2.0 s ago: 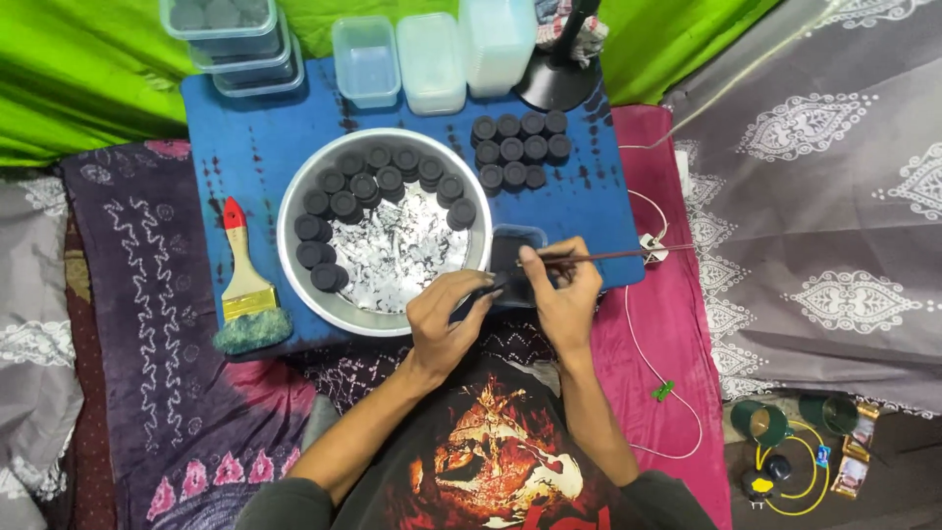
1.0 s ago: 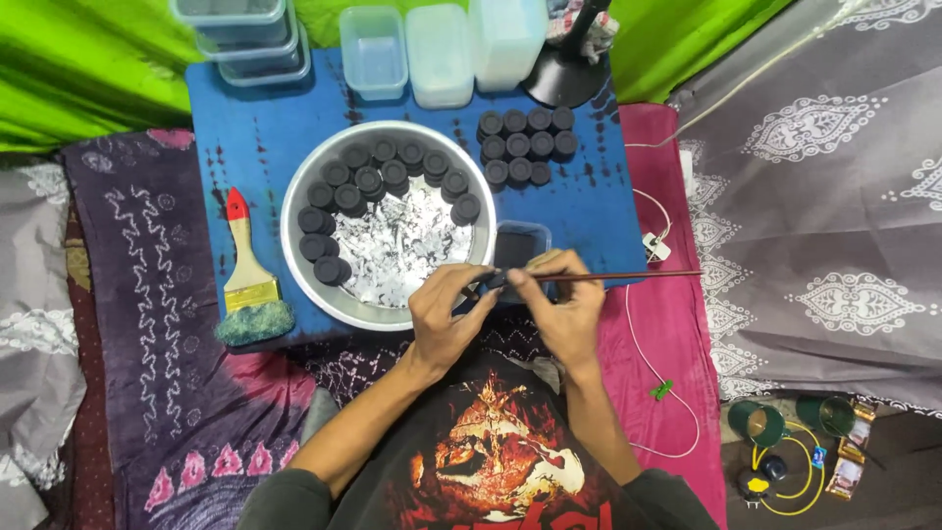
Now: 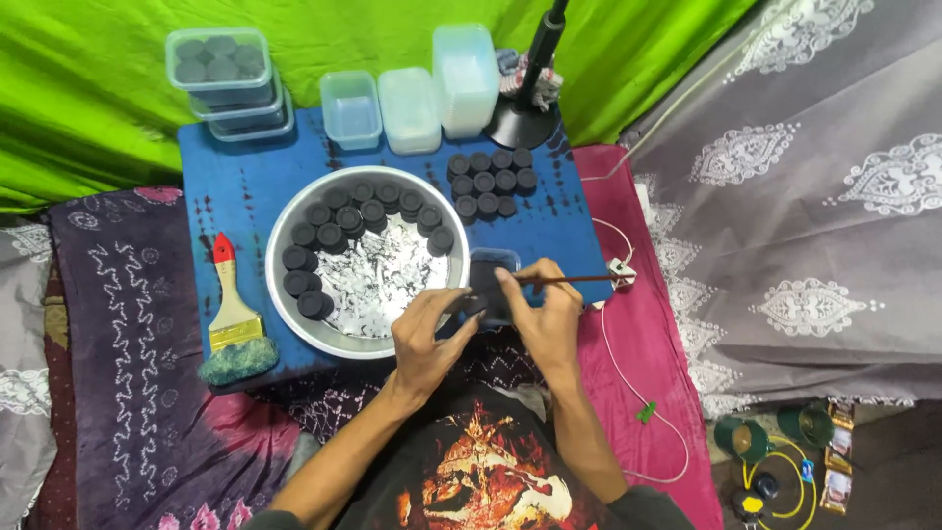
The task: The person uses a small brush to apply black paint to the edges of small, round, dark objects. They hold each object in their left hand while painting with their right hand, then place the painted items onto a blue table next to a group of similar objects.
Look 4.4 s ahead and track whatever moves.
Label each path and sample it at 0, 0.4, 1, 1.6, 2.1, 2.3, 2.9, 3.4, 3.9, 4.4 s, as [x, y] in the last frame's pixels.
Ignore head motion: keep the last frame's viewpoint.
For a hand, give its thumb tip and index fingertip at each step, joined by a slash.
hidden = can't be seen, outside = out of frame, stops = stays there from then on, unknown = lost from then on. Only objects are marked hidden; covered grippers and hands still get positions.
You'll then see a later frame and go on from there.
thin red-handled paintbrush: [567, 280] [555, 282] [555, 274] [562, 270] [575, 276] [562, 269] [574, 266] [580, 272] [570, 289] [576, 299]
left hand: [477, 308]/[467, 290] [476, 311]/[464, 294] [470, 309]/[469, 299] [477, 308]/[475, 295] [480, 308]/[480, 301] [469, 307]/[465, 298] [474, 297]/[474, 290] [467, 299]/[455, 272] [477, 305]/[474, 283] [477, 309]/[469, 282]
right hand: [500, 273]/[518, 283] [478, 292]/[494, 300] [494, 282]/[509, 291] [512, 270]/[522, 282] [509, 274]/[523, 281] [516, 277]/[527, 284] [497, 279]/[513, 283] [520, 267]/[528, 279] [500, 286]/[511, 298] [503, 280]/[515, 294]

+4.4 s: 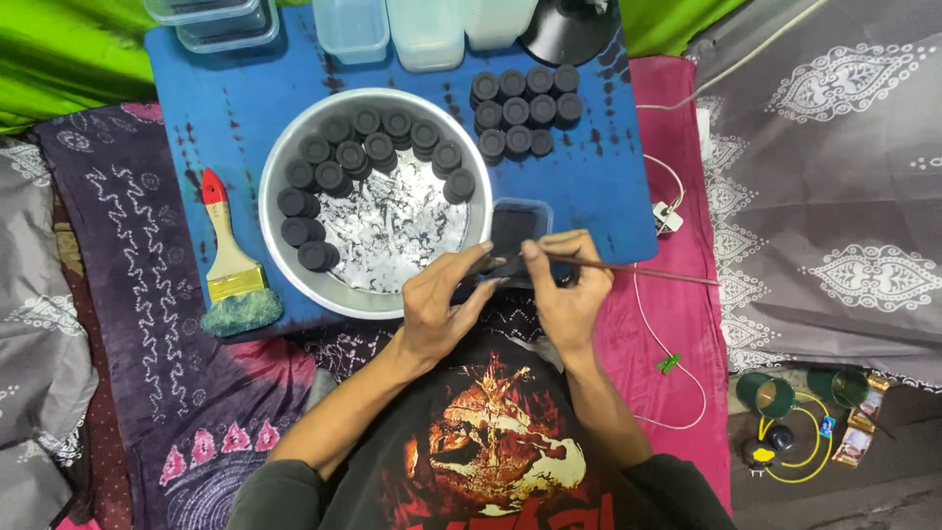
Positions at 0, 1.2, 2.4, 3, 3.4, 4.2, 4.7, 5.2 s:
thin red-handled paintbrush: [615, 268] [593, 292] [605, 270] [600, 260] [598, 256] [595, 271] [600, 272] [597, 281]
small round black disc: [505, 266] [495, 246] [502, 254] stops
left hand: [497, 276]/[489, 246] [492, 255]/[481, 226] [499, 269]/[497, 233] [498, 266]/[496, 237] [499, 264]/[497, 234] [499, 272]/[492, 241] [503, 269]/[497, 241] [499, 263]/[498, 239]
right hand: [529, 240]/[543, 257] [520, 252]/[518, 245] [531, 263]/[560, 262] [531, 257]/[559, 254] [528, 253]/[557, 252] [522, 266]/[552, 266] [527, 264]/[558, 264] [519, 276]/[552, 277]

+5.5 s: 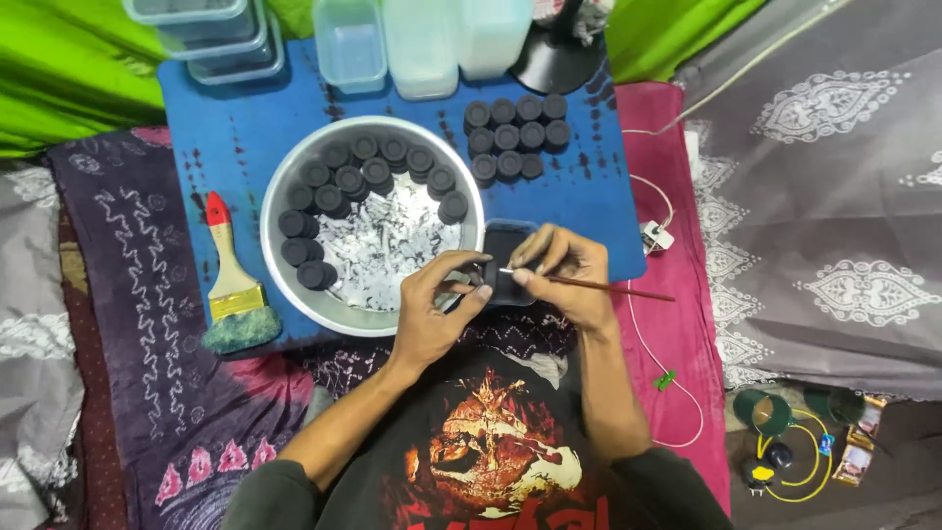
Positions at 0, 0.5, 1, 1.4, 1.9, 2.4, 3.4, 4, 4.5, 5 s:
thin red-handled paintbrush: [583, 284] [578, 291] [579, 298] [581, 292] [587, 277] [583, 252] [581, 240] [577, 229] [570, 231] [567, 230]
left hand: [489, 285]/[486, 258] [487, 283]/[482, 259] [487, 285]/[485, 259] [490, 286]/[484, 258] [487, 281]/[484, 255] [504, 297]/[492, 269] [498, 300]/[485, 278] stops
right hand: [513, 274]/[543, 276] [506, 280]/[535, 282] [500, 292]/[532, 293] [505, 283]/[536, 284] [520, 258]/[543, 256] [525, 258]/[541, 255] [514, 255]/[536, 256] [514, 237]/[533, 241] [519, 243]/[537, 247] [511, 247]/[528, 249]

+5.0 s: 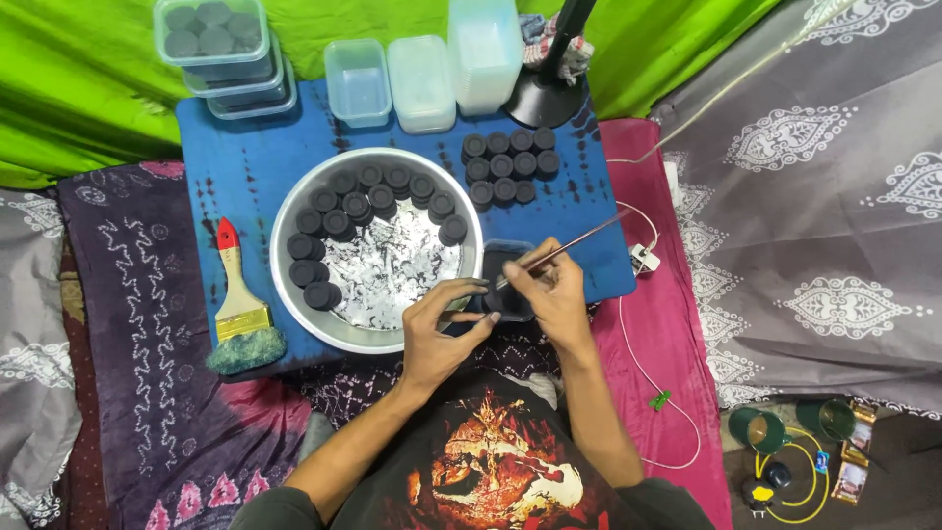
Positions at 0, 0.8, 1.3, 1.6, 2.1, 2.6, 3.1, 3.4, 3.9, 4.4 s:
thin red-handled paintbrush: [561, 249] [556, 256] [560, 252] [566, 258] [563, 266] [566, 265] stops
right hand: [509, 265]/[525, 267] [509, 276]/[524, 277] [509, 267]/[523, 270] [515, 272]/[531, 275] [517, 281]/[532, 285] [518, 280]/[534, 282] [525, 273]/[541, 275] [528, 278]/[544, 281] [521, 283]/[538, 284] [513, 279]/[531, 279]

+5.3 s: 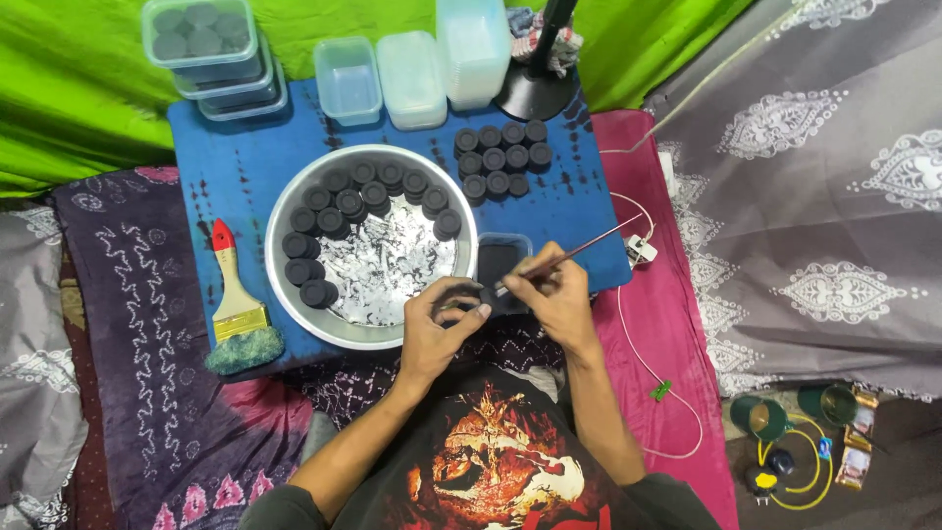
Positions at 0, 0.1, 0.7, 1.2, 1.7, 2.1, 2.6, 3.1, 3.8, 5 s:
right hand: [500, 277]/[522, 273] [512, 259]/[531, 261] [500, 267]/[521, 269] [504, 262]/[522, 264] [510, 256]/[526, 262] [509, 259]/[526, 266] [513, 249]/[530, 256] [517, 255]/[537, 263] [510, 266]/[531, 270] [505, 266]/[524, 270]

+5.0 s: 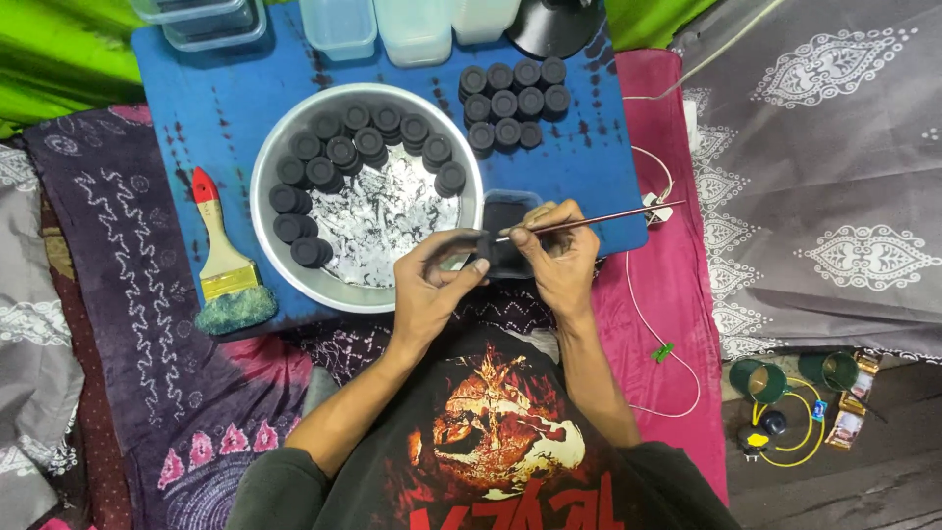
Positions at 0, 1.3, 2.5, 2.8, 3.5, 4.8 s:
left hand: [489, 265]/[478, 232] [495, 264]/[492, 241] [492, 274]/[484, 247] [495, 280]/[483, 250] [491, 275]/[480, 258] [484, 274]/[474, 245]
right hand: [512, 226]/[533, 231] [540, 214]/[556, 225] [516, 232]/[541, 235] [505, 232]/[528, 236] stops

